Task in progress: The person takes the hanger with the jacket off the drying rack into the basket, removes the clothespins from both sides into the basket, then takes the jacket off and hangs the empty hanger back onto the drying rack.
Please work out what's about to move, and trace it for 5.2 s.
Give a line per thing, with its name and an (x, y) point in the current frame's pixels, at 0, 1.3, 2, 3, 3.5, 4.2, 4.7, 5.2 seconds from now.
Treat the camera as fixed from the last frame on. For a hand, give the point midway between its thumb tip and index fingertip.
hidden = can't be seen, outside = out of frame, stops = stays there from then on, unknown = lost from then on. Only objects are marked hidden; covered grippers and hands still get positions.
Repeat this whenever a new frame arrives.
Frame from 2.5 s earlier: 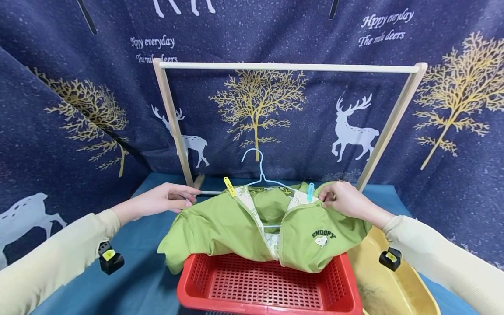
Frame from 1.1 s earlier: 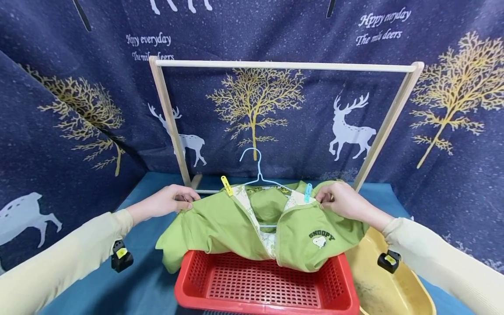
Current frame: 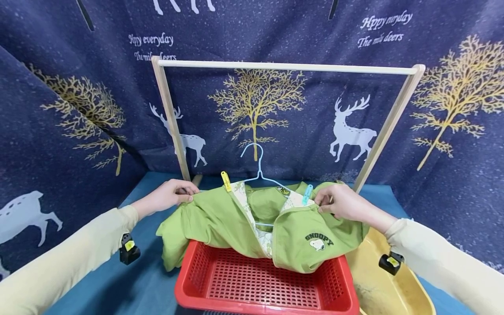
left hand: (194, 197) (191, 202) (189, 204) stops
right hand: (317, 209) (316, 187) (309, 180) (309, 189) stops

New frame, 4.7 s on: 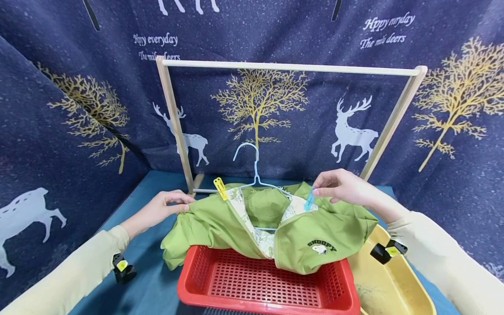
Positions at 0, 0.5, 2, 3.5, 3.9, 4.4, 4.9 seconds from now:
blue clothespin: (310, 199) (310, 200) (314, 196) (327, 192) (330, 189) (337, 189) (342, 187)
right hand: (313, 193) (313, 191) (320, 191) (336, 187) (340, 186) (348, 186) (353, 187)

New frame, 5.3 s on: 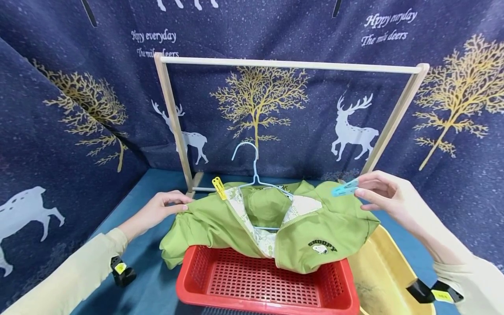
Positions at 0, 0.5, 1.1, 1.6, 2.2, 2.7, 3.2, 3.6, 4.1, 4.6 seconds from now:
blue clothespin: (344, 188) (353, 192) (365, 200) (375, 210) (384, 222) (383, 237) (389, 246) (394, 251) (374, 284) (374, 284)
right hand: (356, 188) (365, 192) (378, 200) (390, 209) (397, 222) (394, 236) (400, 243) (403, 247) (401, 230) (398, 225)

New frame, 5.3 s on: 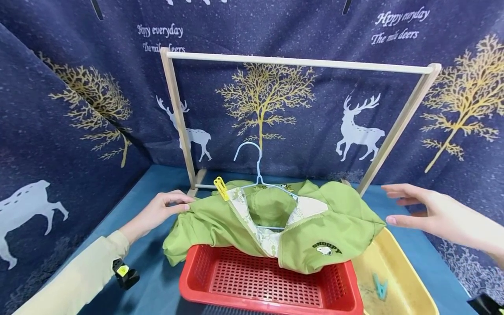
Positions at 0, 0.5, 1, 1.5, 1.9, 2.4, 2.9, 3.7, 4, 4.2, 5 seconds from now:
right hand: (383, 202) (362, 174) (343, 156) (305, 147) (279, 150) (256, 155) (221, 170) (213, 184) (214, 192) (215, 194) (216, 188)

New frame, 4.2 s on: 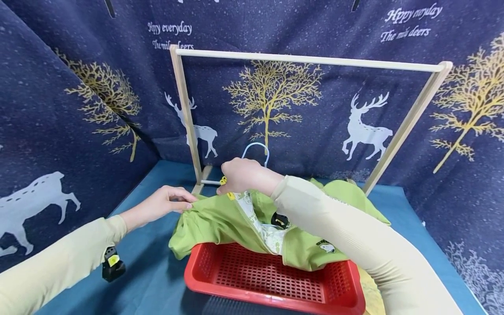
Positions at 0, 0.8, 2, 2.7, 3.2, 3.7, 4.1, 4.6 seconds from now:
yellow clothespin: (227, 187) (228, 189) (229, 190) (229, 191) (230, 187) (231, 185) (235, 180) (242, 180)
right hand: (221, 190) (222, 184) (225, 181) (227, 177) (229, 173) (229, 173) (232, 171) (241, 171)

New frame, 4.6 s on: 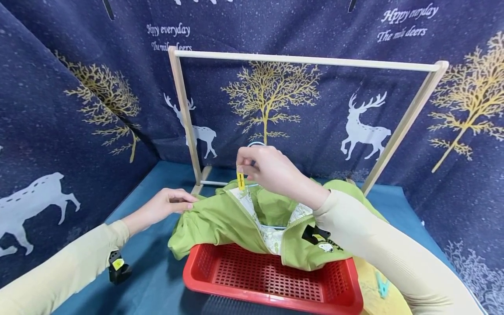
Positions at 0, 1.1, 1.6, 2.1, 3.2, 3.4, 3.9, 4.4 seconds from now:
yellow clothespin: (240, 179) (267, 172) (284, 171) (298, 169) (345, 167) (356, 173) (374, 190) (381, 208)
right hand: (238, 171) (269, 166) (288, 165) (303, 164) (356, 165) (366, 170) (384, 185) (388, 204)

